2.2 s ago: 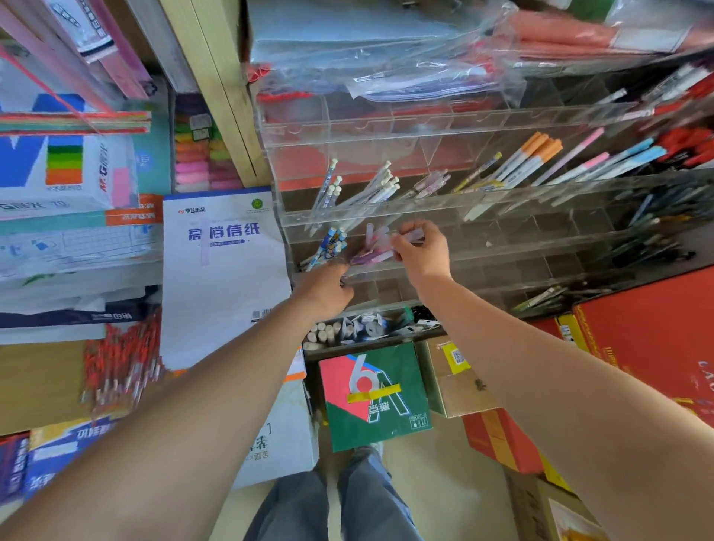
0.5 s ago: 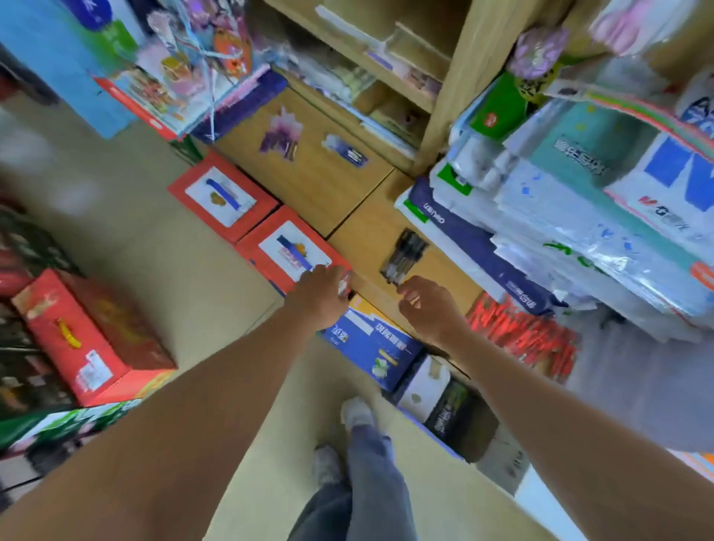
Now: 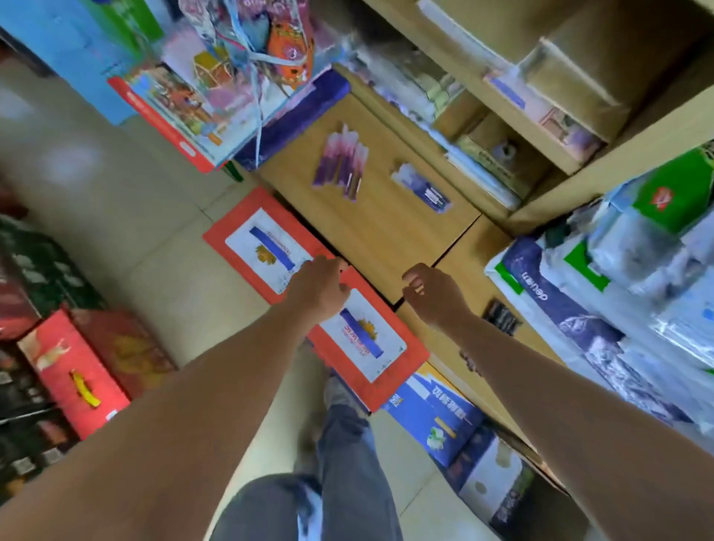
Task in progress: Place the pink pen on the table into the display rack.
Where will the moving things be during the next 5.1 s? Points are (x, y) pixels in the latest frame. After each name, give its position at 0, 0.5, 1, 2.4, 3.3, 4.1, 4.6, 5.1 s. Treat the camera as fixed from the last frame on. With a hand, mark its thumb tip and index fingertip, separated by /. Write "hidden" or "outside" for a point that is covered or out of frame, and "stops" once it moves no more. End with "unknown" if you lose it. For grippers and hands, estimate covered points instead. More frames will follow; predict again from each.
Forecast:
bunch of pink pens: (330, 158) (330, 158) (330, 153) (422, 185) outside outside outside outside
bunch of pink pens: (351, 165) (351, 165) (353, 158) (434, 232) outside outside outside outside
left hand: (343, 281)/(342, 261) (308, 179)/(307, 177) (335, 170)/(319, 156) (420, 198)/(414, 208) outside/(681, 502) outside outside outside
right hand: (407, 289)/(402, 281) (351, 183)/(356, 188) (340, 172)/(366, 170) (418, 237)/(415, 234) outside outside outside outside

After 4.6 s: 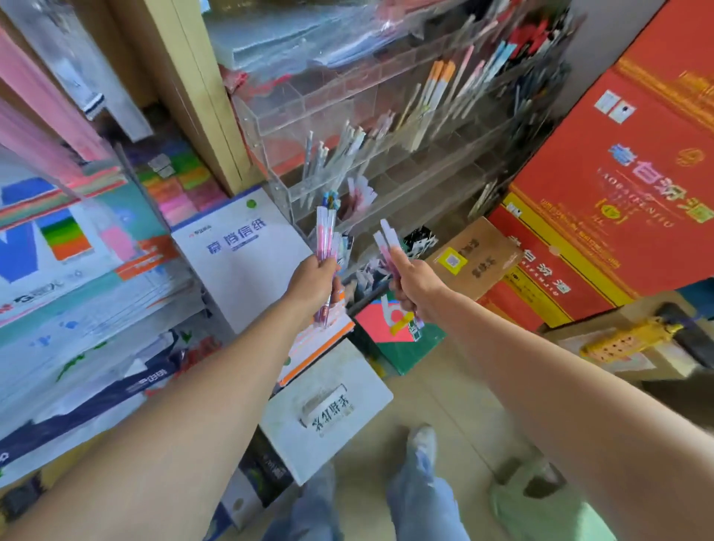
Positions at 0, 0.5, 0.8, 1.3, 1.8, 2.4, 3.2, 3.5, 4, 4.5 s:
bunch of pink pens: (326, 254) (350, 196) (339, 199) (336, 204) (340, 204) (333, 208) (329, 211) (333, 208) (374, 197) (396, 178)
bunch of pink pens: (396, 265) (388, 206) (388, 215) (400, 227) (394, 196) (385, 192) (369, 179) (363, 189) (359, 185) (359, 185)
left hand: (330, 258)/(339, 270) (359, 205)/(363, 217) (348, 194)/(353, 217) (349, 213)/(342, 219) (348, 215)/(341, 223) (341, 222)/(333, 230) (335, 226)/(326, 235) (339, 223)/(331, 231) (379, 216)/(375, 220) (382, 225)/(362, 210)
right hand: (392, 245)/(395, 281) (384, 215)/(397, 226) (379, 226)/(397, 228) (386, 238)/(398, 238) (376, 194)/(391, 212) (372, 201)/(378, 215) (351, 182)/(360, 189) (360, 182)/(367, 169) (369, 185)/(373, 189) (393, 166)/(401, 164)

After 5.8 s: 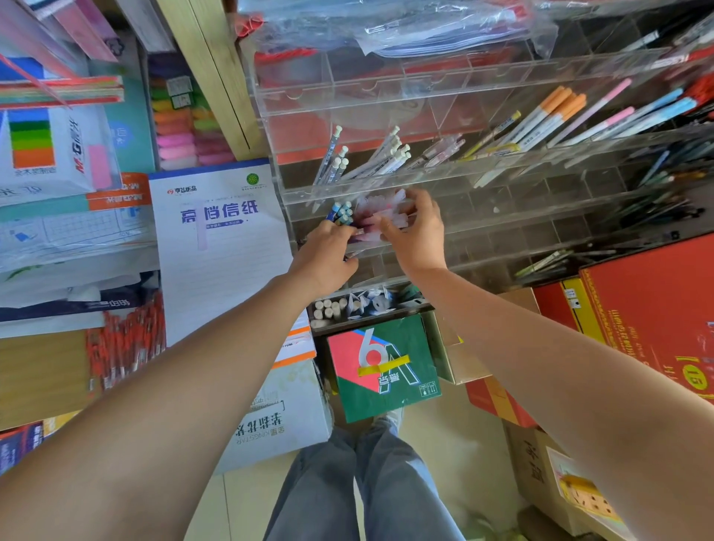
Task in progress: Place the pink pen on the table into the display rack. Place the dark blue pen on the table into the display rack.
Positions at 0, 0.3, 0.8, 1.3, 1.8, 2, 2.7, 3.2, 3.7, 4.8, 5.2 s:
bunch of pink pens: (383, 216) (375, 215) (367, 216) (372, 223) (372, 223) (372, 223) hidden hidden hidden hidden hidden
left hand: (355, 256)/(354, 228) (354, 254)/(355, 223) (345, 250)/(350, 231) (349, 245)/(365, 204) (351, 252)/(349, 222) (294, 290)/(294, 285) outside outside outside outside outside
right hand: (378, 220)/(399, 197) (366, 229)/(380, 218) (362, 224)/(374, 219) (393, 216)/(386, 203) (385, 234)/(380, 226) (329, 273)/(331, 277) outside outside outside outside outside

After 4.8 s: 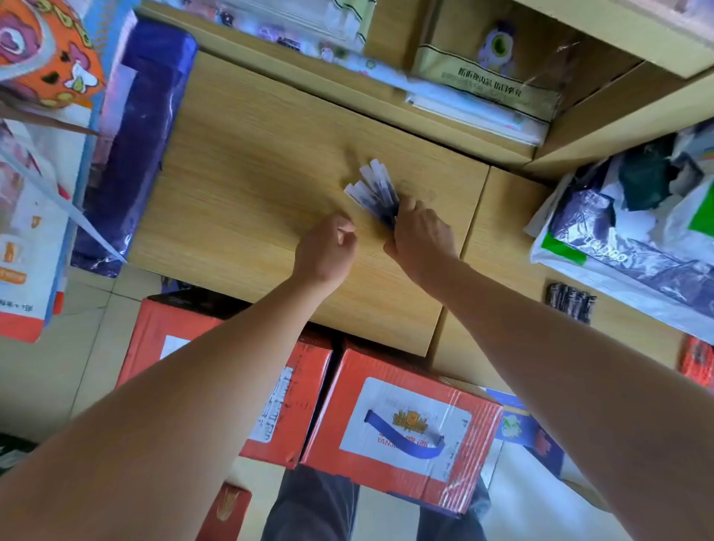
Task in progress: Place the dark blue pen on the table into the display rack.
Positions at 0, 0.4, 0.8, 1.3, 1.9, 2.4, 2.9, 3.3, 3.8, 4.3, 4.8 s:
bunch of dark blue pens: (373, 200) (383, 224) (464, 269) (698, 356) outside outside outside outside outside outside outside
bunch of dark blue pens: (384, 192) (396, 227) (482, 266) outside outside outside outside outside outside outside outside
left hand: (352, 231)/(354, 227) (402, 224)/(407, 236) (485, 260)/(486, 270) outside outside outside outside outside outside outside outside
right hand: (388, 238)/(406, 208) (391, 268)/(404, 248) (488, 295)/(486, 294) outside outside outside outside outside outside outside outside

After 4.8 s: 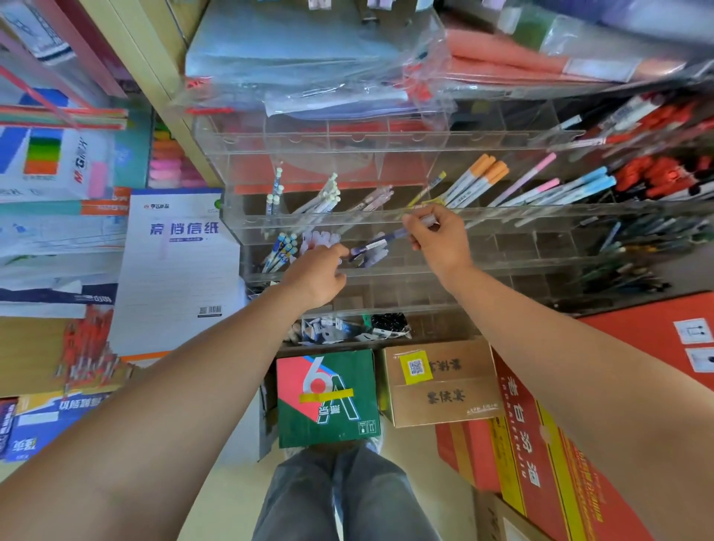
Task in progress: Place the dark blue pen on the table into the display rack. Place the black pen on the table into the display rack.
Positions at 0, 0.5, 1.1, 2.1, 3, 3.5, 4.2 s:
bunch of dark blue pens: (390, 236) (377, 249) hidden hidden hidden hidden hidden
left hand: (343, 271)/(346, 250) (334, 276)/(339, 249) (281, 270)/(291, 262) outside outside outside outside
right hand: (406, 219)/(410, 223) (376, 249)/(379, 237) (329, 246)/(329, 240) outside/(7, 366) outside outside outside/(1, 336)

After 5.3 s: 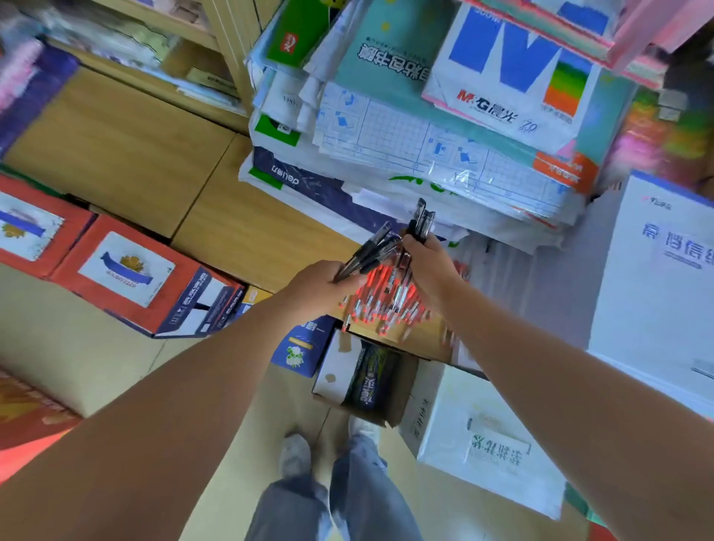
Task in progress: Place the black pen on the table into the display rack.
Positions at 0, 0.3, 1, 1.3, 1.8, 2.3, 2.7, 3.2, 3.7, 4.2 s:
bunch of black pens: (364, 257) (407, 305) outside outside outside outside outside outside outside outside
bunch of black pens: (413, 248) (456, 304) outside outside outside outside outside outside outside outside
left hand: (365, 275)/(350, 292) (398, 332)/(373, 343) outside outside outside outside outside outside outside outside
right hand: (405, 238)/(400, 236) (443, 284)/(433, 281) outside outside outside outside outside outside outside outside

